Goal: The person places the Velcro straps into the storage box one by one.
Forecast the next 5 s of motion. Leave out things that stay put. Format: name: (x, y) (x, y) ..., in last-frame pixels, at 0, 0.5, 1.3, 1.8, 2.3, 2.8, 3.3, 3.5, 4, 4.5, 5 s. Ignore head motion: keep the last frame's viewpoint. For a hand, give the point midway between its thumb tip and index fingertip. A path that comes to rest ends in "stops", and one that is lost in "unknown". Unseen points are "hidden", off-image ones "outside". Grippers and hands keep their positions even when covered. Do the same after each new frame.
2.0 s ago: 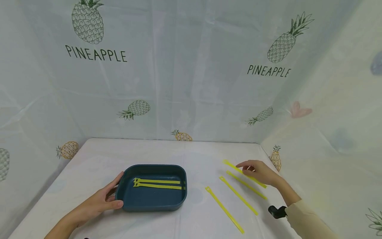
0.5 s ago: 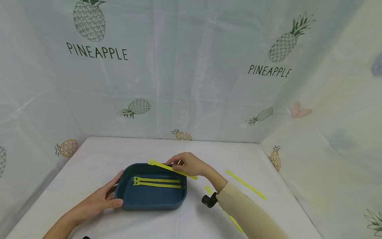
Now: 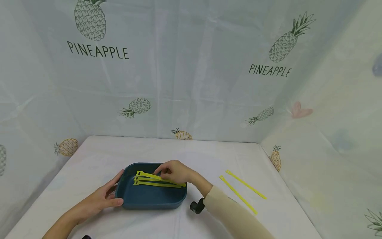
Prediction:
yellow Velcro strap: (161, 178) (158, 185) stops
right hand: (157, 178) (153, 185) (152, 187) (152, 187) (161, 180) (206, 169) (239, 176) (243, 179) stops

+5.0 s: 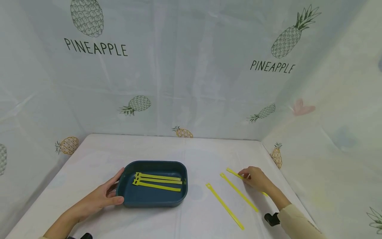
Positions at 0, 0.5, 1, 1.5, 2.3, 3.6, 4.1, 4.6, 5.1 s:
yellow Velcro strap: (247, 181) (247, 181) (243, 177) (235, 169) (216, 161) (170, 162) (162, 168) (159, 175) (157, 178)
right hand: (243, 180) (243, 180) (239, 175) (231, 168) (210, 159) (165, 162) (157, 169) (154, 177) (152, 181)

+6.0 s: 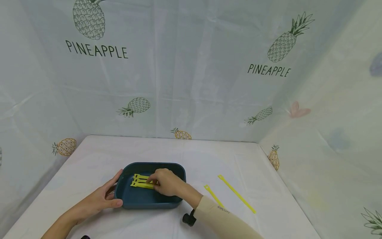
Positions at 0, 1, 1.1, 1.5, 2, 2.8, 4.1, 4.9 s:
right hand: (149, 188) (148, 189) (148, 190) (149, 190) (149, 190) (156, 182) (224, 177) (234, 189)

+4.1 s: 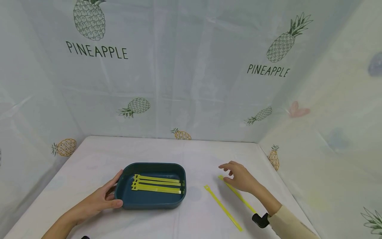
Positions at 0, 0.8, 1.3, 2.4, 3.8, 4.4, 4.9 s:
yellow Velcro strap: (237, 194) (237, 194) (237, 194) (237, 192) (230, 185) (221, 177) (211, 171)
right hand: (223, 176) (234, 189) (234, 192) (234, 191) (228, 184) (219, 178) (207, 171)

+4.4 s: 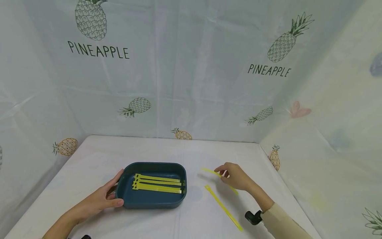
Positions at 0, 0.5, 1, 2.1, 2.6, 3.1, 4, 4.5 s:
yellow Velcro strap: (222, 177) (211, 170) (193, 162) (165, 164) (162, 168) (160, 170) (160, 176) (159, 178)
right hand: (220, 178) (208, 171) (188, 162) (160, 164) (158, 169) (156, 172) (155, 177) (154, 179)

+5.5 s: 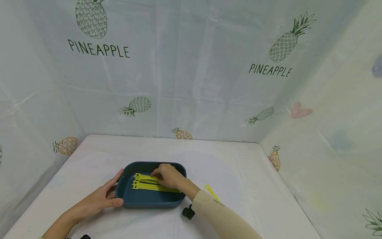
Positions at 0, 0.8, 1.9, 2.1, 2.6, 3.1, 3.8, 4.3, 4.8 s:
yellow Velcro strap: (213, 194) (213, 194) (213, 194) (213, 194) (213, 194) (213, 194) (229, 204) stops
right hand: (153, 181) (153, 182) (172, 174) (184, 173) (209, 188) (218, 197) (222, 202) (223, 201) (225, 201)

